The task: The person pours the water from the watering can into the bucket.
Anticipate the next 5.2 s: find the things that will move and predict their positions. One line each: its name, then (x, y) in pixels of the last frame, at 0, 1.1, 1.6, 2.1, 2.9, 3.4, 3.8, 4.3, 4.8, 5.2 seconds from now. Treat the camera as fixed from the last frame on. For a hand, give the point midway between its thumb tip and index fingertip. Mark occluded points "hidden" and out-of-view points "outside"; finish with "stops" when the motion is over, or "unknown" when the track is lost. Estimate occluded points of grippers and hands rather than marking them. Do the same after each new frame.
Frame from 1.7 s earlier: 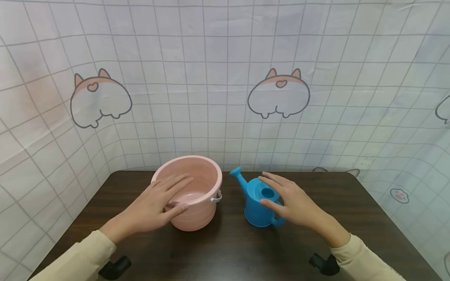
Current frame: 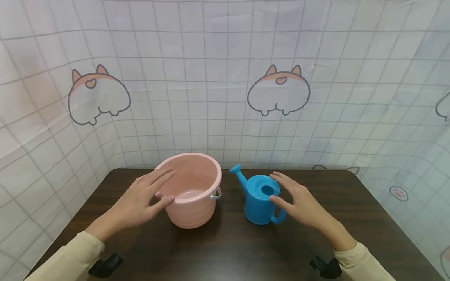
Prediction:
left hand: (177, 183) (166, 177) stops
right hand: (268, 185) (271, 184) (272, 185) (271, 192) (274, 195) (276, 194) (276, 192) (275, 191) (275, 199) (274, 200)

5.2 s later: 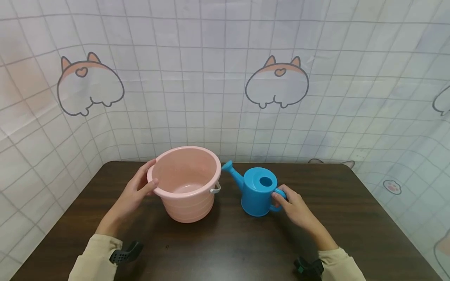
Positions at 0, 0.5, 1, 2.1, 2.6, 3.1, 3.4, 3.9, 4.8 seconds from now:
blue plastic watering can: (258, 192) (259, 192) (259, 192) (261, 192) (264, 187) (266, 185) (266, 184) (266, 182) (263, 178)
right hand: (271, 194) (272, 193) (272, 194) (279, 192) (284, 188) unknown

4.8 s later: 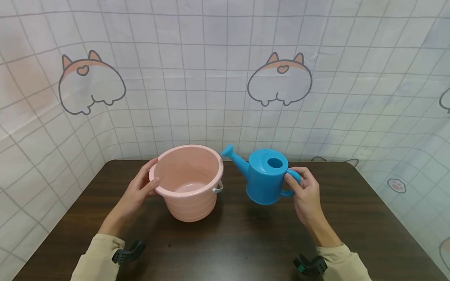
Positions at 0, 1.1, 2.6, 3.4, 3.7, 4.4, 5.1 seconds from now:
blue plastic watering can: (266, 177) (261, 176) (257, 172) (256, 172) (256, 171) (255, 170) (254, 168)
right hand: (285, 172) (279, 167) (275, 163) (274, 162) (273, 161) (272, 160) (271, 157)

